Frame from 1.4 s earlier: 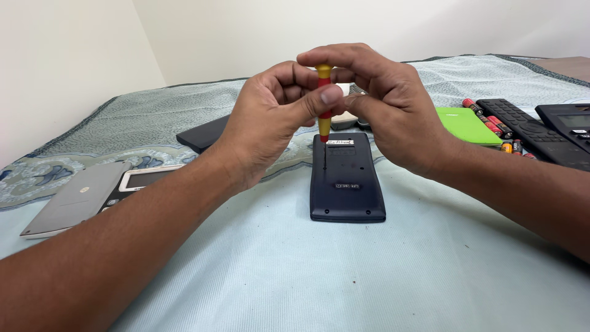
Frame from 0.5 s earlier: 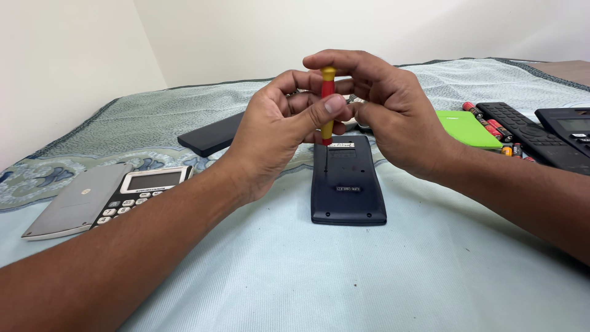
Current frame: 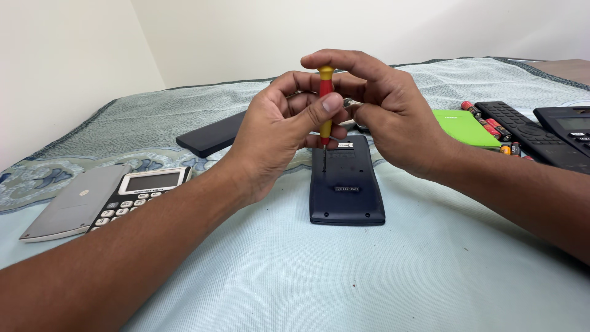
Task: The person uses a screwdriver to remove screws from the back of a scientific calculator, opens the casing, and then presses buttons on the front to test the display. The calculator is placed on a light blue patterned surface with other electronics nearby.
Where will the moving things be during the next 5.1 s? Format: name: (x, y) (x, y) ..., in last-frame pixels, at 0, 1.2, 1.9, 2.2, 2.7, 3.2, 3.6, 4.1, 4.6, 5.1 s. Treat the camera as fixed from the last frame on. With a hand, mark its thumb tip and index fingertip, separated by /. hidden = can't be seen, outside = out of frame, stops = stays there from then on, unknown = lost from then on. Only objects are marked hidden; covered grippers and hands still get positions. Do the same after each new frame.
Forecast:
dark blue scientific calculator: (346, 180) (346, 180) (346, 180) (346, 180) (346, 180) (346, 180) (346, 180) (346, 180) (346, 180) (333, 183)
left hand: (334, 97)/(334, 94) (320, 82)/(339, 88) (322, 85)/(345, 105) (333, 96)/(333, 95) (318, 81)/(345, 104) (316, 84)/(341, 99) (320, 81)/(340, 95) (315, 76)/(328, 94) (326, 85)/(328, 90) (327, 92)/(332, 87)
right hand: (342, 103)/(309, 62) (340, 105)/(307, 59) (339, 110)/(305, 60) (337, 110)/(306, 63) (332, 109)/(303, 62) (334, 115)/(302, 62) (336, 112)/(305, 62) (334, 114)/(305, 59) (330, 114)/(305, 56) (332, 120)/(307, 53)

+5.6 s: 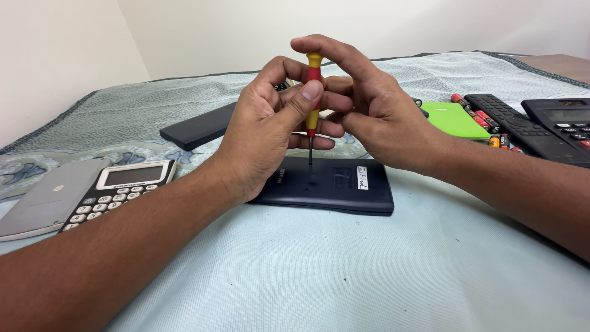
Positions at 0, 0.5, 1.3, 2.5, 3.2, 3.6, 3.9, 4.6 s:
red and yellow screwdriver: (313, 103) (316, 106) (306, 111) (320, 119) (334, 140) (334, 137) (348, 117) (348, 133)
dark blue scientific calculator: (321, 184) (316, 186) (316, 186) (344, 185) (338, 184) (330, 180) stops
left hand: (316, 81)/(323, 84) (292, 69)/(314, 92) (246, 126)/(258, 123) (270, 142)/(262, 146) (260, 128)/(255, 138) (280, 116)/(272, 129) (302, 131)/(301, 134) (299, 131)/(289, 140)
right hand: (326, 112)/(298, 44) (341, 108)/(305, 48) (329, 130)/(302, 139) (306, 163)/(328, 143) (306, 173)/(309, 137) (308, 163)/(312, 134) (338, 102)/(316, 88) (330, 150)/(308, 125)

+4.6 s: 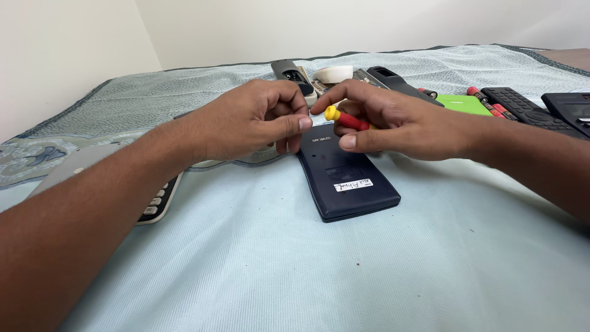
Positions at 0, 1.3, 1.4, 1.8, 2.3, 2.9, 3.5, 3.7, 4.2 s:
red and yellow screwdriver: (360, 124) (365, 116) (366, 114) (374, 98) (369, 98) (336, 164) (388, 136) (372, 141) (385, 85)
dark blue scientific calculator: (344, 170) (341, 215) (341, 215) (341, 215) (341, 215) (342, 217) (364, 172) (349, 167) (330, 153)
left hand: (310, 122)/(300, 131) (308, 109)/(310, 107) (311, 111)/(311, 110) (332, 140)/(336, 140) (340, 145)/(341, 148) (299, 97)/(300, 103) (277, 81)/(276, 87) (284, 81)/(280, 88) (310, 99)/(315, 101)
right hand: (341, 141)/(319, 116) (338, 122)/(324, 127) (341, 117)/(327, 123) (359, 70)/(334, 77) (358, 72)/(343, 64) (333, 201)/(295, 182) (353, 151)/(352, 119) (349, 150)/(345, 124) (364, 58)/(342, 57)

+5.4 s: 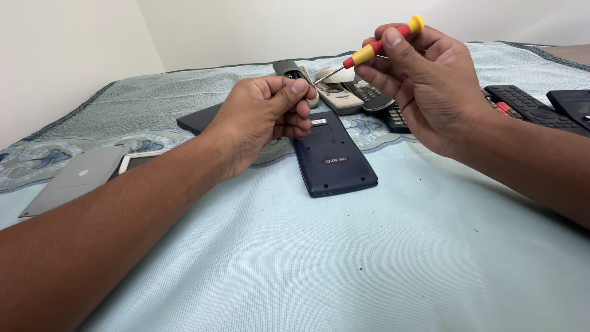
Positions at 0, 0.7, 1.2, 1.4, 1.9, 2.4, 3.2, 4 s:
red and yellow screwdriver: (372, 50) (372, 52) (372, 51) (370, 50) (368, 47) (357, 71) (356, 100) (382, 104)
tiny screw: (313, 85) (316, 93) (316, 93) (317, 98) (324, 101) hidden hidden hidden
left hand: (305, 79)/(315, 100) (307, 86)/(317, 108) (308, 89)/(317, 110) (310, 94)/(319, 112) (320, 96)/(326, 112) (334, 123)/(337, 136) (330, 129)/(340, 126) (341, 204)/(342, 146)
right hand: (392, 31)/(379, 38) (392, 32)/(376, 40) (389, 33)/(372, 38) (384, 35)/(367, 30) (381, 41)/(398, 1) (357, 68)/(368, 24) (358, 87)/(350, 92) (389, 97)/(409, 56)

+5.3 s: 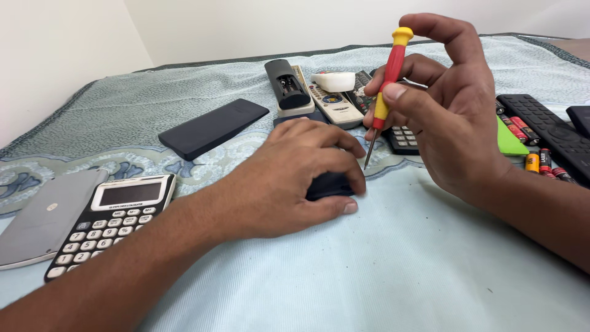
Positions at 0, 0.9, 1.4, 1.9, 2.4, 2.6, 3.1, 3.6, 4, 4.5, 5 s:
red and yellow screwdriver: (386, 94) (386, 95) (385, 83) (389, 74) (387, 76) (387, 76) (388, 77) (385, 82) (384, 83) (384, 76) (357, 118)
left hand: (349, 214)/(351, 196) (299, 111)/(294, 114) (289, 102)/(294, 103) (299, 110)/(307, 106) (300, 107)/(306, 106) (301, 104)/(309, 102) (297, 102)/(310, 102) (299, 102)/(307, 104) (297, 106)/(305, 105) (331, 133)/(332, 129) (352, 193)/(343, 183)
right hand: (390, 91)/(408, 28) (391, 95)/(413, 30) (393, 86)/(408, 34) (401, 80)/(407, 54) (400, 75)/(406, 53) (400, 79)/(408, 56) (401, 79)/(408, 59) (399, 81)/(406, 65) (396, 84)/(395, 71) (396, 78)/(396, 51) (374, 120)/(366, 80)

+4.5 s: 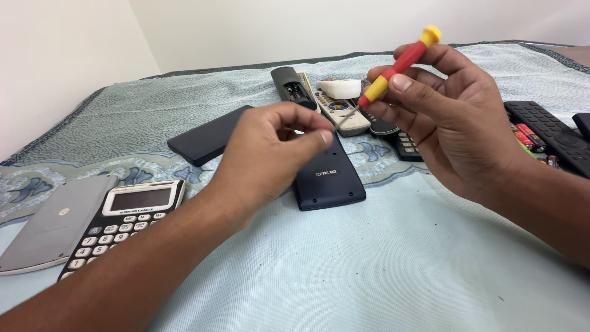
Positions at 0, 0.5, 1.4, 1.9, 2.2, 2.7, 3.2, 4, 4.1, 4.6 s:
red and yellow screwdriver: (386, 77) (359, 119) (362, 128) (362, 129) (363, 135) (359, 137) (358, 136) (362, 139) stops
left hand: (333, 135)/(334, 130) (354, 195)/(345, 185) (345, 200)/(350, 183) (354, 187)/(352, 180) (364, 181)/(353, 175) (363, 182)/(356, 171) (355, 167)/(367, 165) (353, 169)/(363, 161) (355, 176)/(358, 155) (356, 176)/(358, 163)
right hand: (398, 80)/(398, 53) (376, 122)/(368, 81) (370, 139)/(361, 111) (366, 142)/(363, 109) (359, 149)/(357, 111) (371, 140)/(354, 136) (377, 131)/(348, 132) (369, 150)/(348, 145) (363, 154)/(347, 138) (367, 148)/(345, 143)

